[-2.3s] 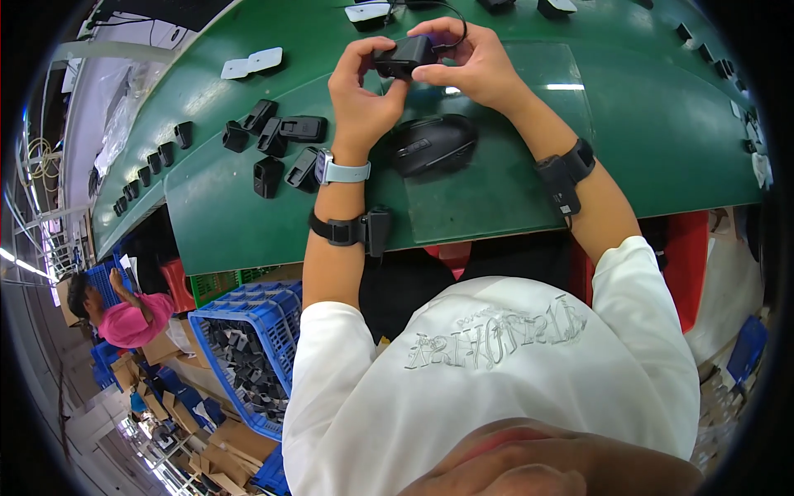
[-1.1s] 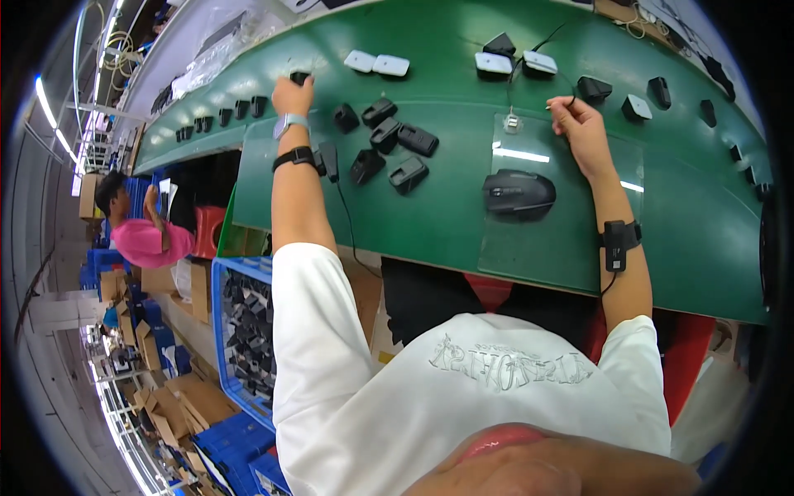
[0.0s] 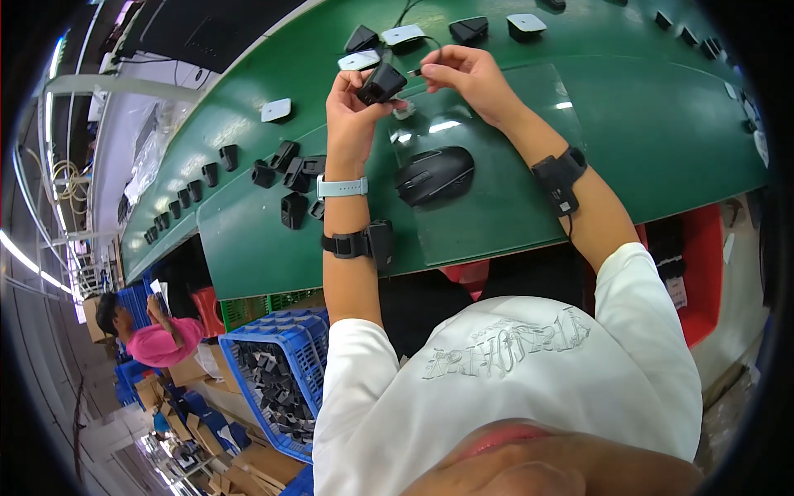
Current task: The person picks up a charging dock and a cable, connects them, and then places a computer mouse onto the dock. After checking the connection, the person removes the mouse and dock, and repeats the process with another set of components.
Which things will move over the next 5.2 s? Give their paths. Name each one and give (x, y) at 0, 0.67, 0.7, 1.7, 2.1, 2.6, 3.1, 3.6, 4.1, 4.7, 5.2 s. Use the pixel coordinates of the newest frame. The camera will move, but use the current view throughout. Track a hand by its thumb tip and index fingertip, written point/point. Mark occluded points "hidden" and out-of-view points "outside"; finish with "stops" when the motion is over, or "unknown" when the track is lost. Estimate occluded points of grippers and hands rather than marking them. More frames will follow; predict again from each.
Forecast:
black computer mouse: (435, 175) (435, 175) (435, 175) (428, 66) (421, 70) (408, 76) (413, 74) (435, 165) stops
black charging cable: (437, 52) (432, 64) (433, 65) (322, 68) (322, 74) (322, 79) (322, 84) (382, 43) (443, 78) stops
black charging dock: (382, 84) (396, 99) (397, 100) (371, 83) (393, 89) (397, 98) (393, 98) (381, 98) (403, 112) stops
left hand: (389, 104)/(359, 84) (408, 116)/(389, 80) (408, 116)/(391, 76) (353, 87)/(364, 70) (403, 100)/(373, 69) (414, 104)/(395, 76) (388, 96)/(385, 75) (361, 90)/(372, 85) (391, 90)/(394, 95) (393, 84)/(391, 96) (385, 83)/(391, 94)
right hand: (427, 69)/(421, 67) (421, 88)/(422, 85) (422, 87)/(422, 85) (443, 56)/(422, 37) (430, 71)/(421, 39) (418, 101)/(417, 51) (415, 107)/(419, 57) (421, 147)/(421, 113) (417, 129)/(407, 89) stops

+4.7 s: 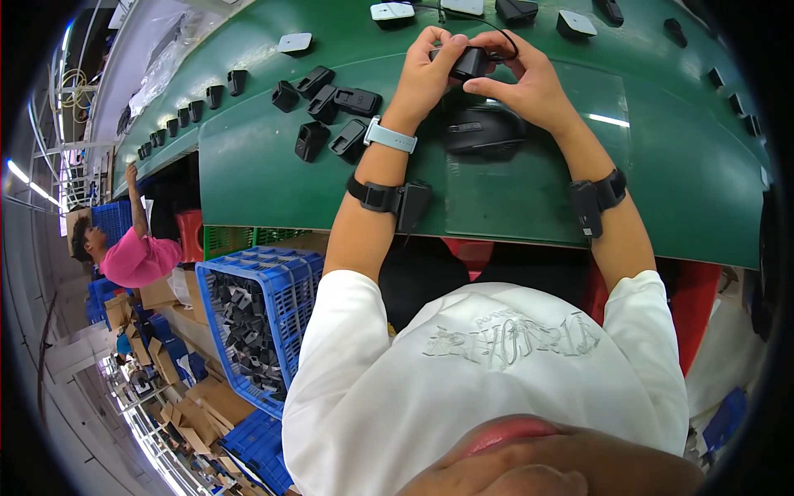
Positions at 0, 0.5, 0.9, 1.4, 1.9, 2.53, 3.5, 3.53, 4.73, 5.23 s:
black computer mouse: (484, 130) (484, 130) (484, 130) (484, 130) (484, 130) (484, 130) (484, 130) (484, 130) (499, 25) (492, 29)
black charging cable: (514, 48) (513, 45) (526, 32) (516, 26) (560, 14) (530, 22) (513, 37) (515, 36) outside (406, 33)
black charging dock: (466, 63) (466, 60) (468, 46) (461, 48) (385, 11) (244, 74) stops
black charging dock: (294, 43) (294, 43) (294, 43) (294, 43) (294, 43) (299, 20) (448, 53) (450, 53) (464, 40) (452, 54)
left hand: (460, 36)/(452, 48) (451, 33)/(452, 47) (462, 65)/(456, 24) (470, 63)/(466, 29) (392, 24)/(380, 6) (300, 36)/(297, 13) (473, 68)/(456, 34) (473, 67)/(458, 34) (472, 51)/(448, 16) (474, 73)/(456, 36)
right hand: (473, 87)/(472, 45) (469, 85)/(469, 44) (484, 56)/(482, 28) (477, 52)/(471, 27) (538, 29)/(529, 31) (511, 40)/(507, 40) (492, 51)/(492, 53) (491, 52)/(492, 55) (505, 32)/(510, 6) (490, 53)/(509, 1)

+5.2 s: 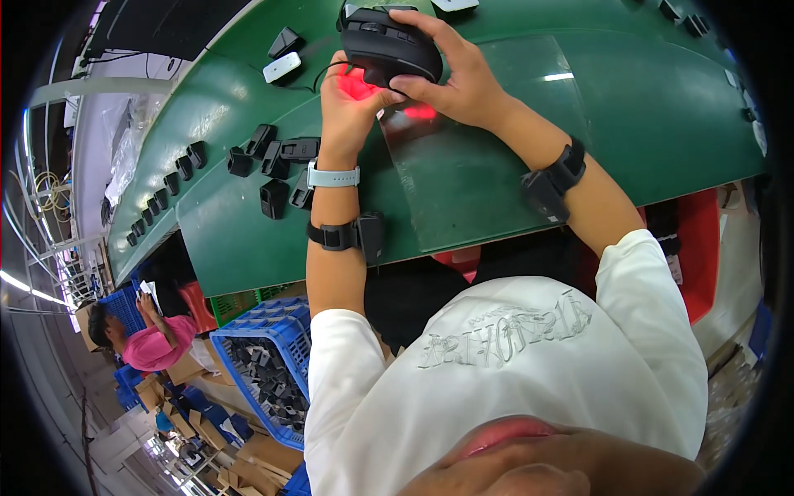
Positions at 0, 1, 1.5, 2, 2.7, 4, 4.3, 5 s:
black computer mouse: (390, 47) (385, 70) (398, 82) (422, 138) stops
black charging cable: (323, 73) (318, 88) (310, 46) (352, 30) (428, 27) (408, 19) (444, 8) (429, 19)
black charging dock: (376, 76) (349, 72) (336, 71) (375, 82) (382, 71) (333, 97) (207, 134) (208, 146)
black charging dock: (282, 68) (282, 68) (282, 68) (282, 68) (282, 68) (282, 68) (282, 68) (320, 49)
left hand: (400, 89)/(371, 58) (382, 94)/(370, 65) (301, 65)/(328, 44) (350, 57)/(366, 62) (409, 88)/(375, 50) (392, 76)/(371, 50) (213, 126)/(201, 143) (327, 63)/(304, 44)
right hand: (402, 69)/(402, 7) (395, 104)/(393, 32) (420, 104)/(394, 58) (406, 97)/(391, 46) (408, 79)/(396, 46) (431, 24)/(422, 26) (423, 32)/(420, 32) (420, 42)/(412, 39)

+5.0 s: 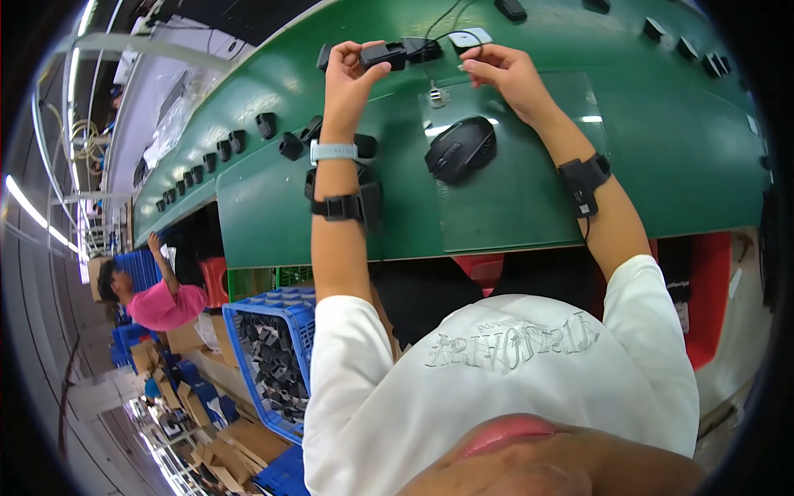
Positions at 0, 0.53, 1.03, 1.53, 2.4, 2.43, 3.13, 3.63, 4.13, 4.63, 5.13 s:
black computer mouse: (460, 149) (460, 149) (460, 149) (474, 61) (456, 62) (451, 62) (445, 72) (443, 106) (458, 151) stops
black charging cable: (479, 45) (475, 51) (413, 34) (370, 32) (382, 51) (379, 57) (379, 83) (382, 45) (439, 41) (478, 53) (482, 50)
black charging dock: (383, 56) (433, 85) (400, 77) (403, 65) (430, 74) (428, 76) (415, 71) (404, 67) (426, 89) (430, 83) (430, 77)
left hand: (385, 70)/(367, 49) (440, 106)/(430, 73) (413, 93)/(401, 62) (379, 65)/(404, 49) (441, 94)/(420, 55) (441, 95)/(420, 56) (434, 105)/(426, 73) (377, 69)/(400, 54) (410, 70)/(417, 69) (431, 85)/(419, 64) (448, 95)/(427, 62)
right hand: (470, 64)/(463, 60) (464, 70)/(462, 69) (456, 120)/(444, 81) (493, 52)/(466, 54) (461, 70)/(459, 36) (460, 74)/(459, 37) (438, 118)/(451, 38) (458, 119)/(446, 69) (447, 122)/(442, 70) (453, 107)/(445, 68) (456, 88)/(448, 60)

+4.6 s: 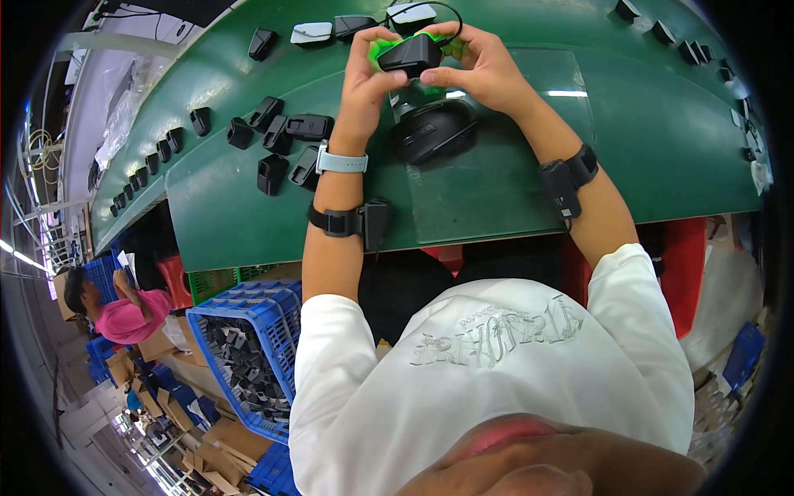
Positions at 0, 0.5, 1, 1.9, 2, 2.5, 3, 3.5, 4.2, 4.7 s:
black charging dock: (408, 56) (411, 49) (416, 49) (197, 115) (205, 112) (213, 111) stops
black charging dock: (262, 43) (262, 43) (262, 43) (262, 43) (262, 43) (255, 46) (409, 35) (414, 51) (411, 58) (412, 60)
left hand: (402, 59)/(388, 36) (421, 70)/(399, 34) (413, 65)/(405, 37) (217, 105)/(197, 109) (215, 107)/(195, 111) (261, 44)/(249, 35) (362, 35)/(362, 22) (383, 68)/(386, 35) (372, 47)/(392, 48) (373, 41)/(394, 46)
right hand: (426, 83)/(419, 40) (431, 62)/(422, 32) (427, 74)/(421, 32) (443, 27)/(437, 29) (443, 26)/(436, 28) (442, 34)/(436, 32) (437, 39)/(429, 34) (432, 47)/(428, 44) (431, 51)/(430, 47) (433, 50)/(436, 49)

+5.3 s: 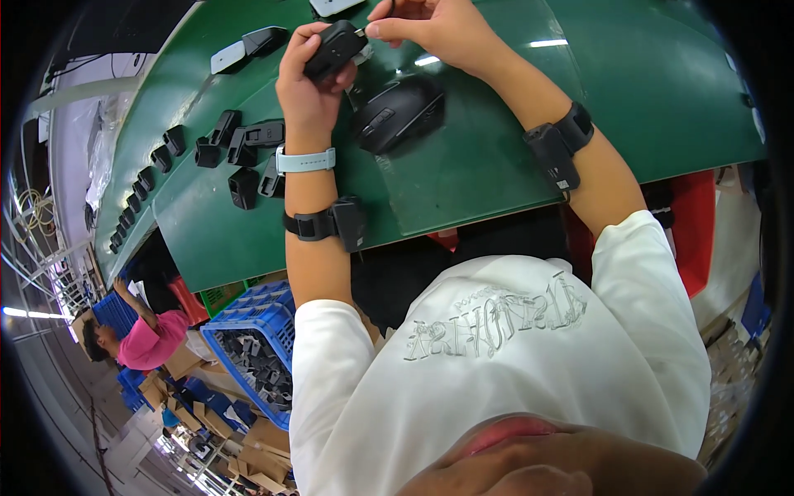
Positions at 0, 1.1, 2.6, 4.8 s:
black computer mouse: (399, 113) (399, 113) (399, 113) (369, 17)
black charging cable: (391, 10) (371, 22) (367, 13) (294, 38)
black charging dock: (333, 50) (342, 44) (331, 21) (347, 46)
left hand: (305, 40)/(325, 32) (316, 40)/(339, 31) (296, 30)/(314, 9) (367, 44)/(353, 22)
right hand: (370, 25)/(374, 24) (374, 21)/(377, 18) (377, 13)/(381, 10) (371, 47)/outside

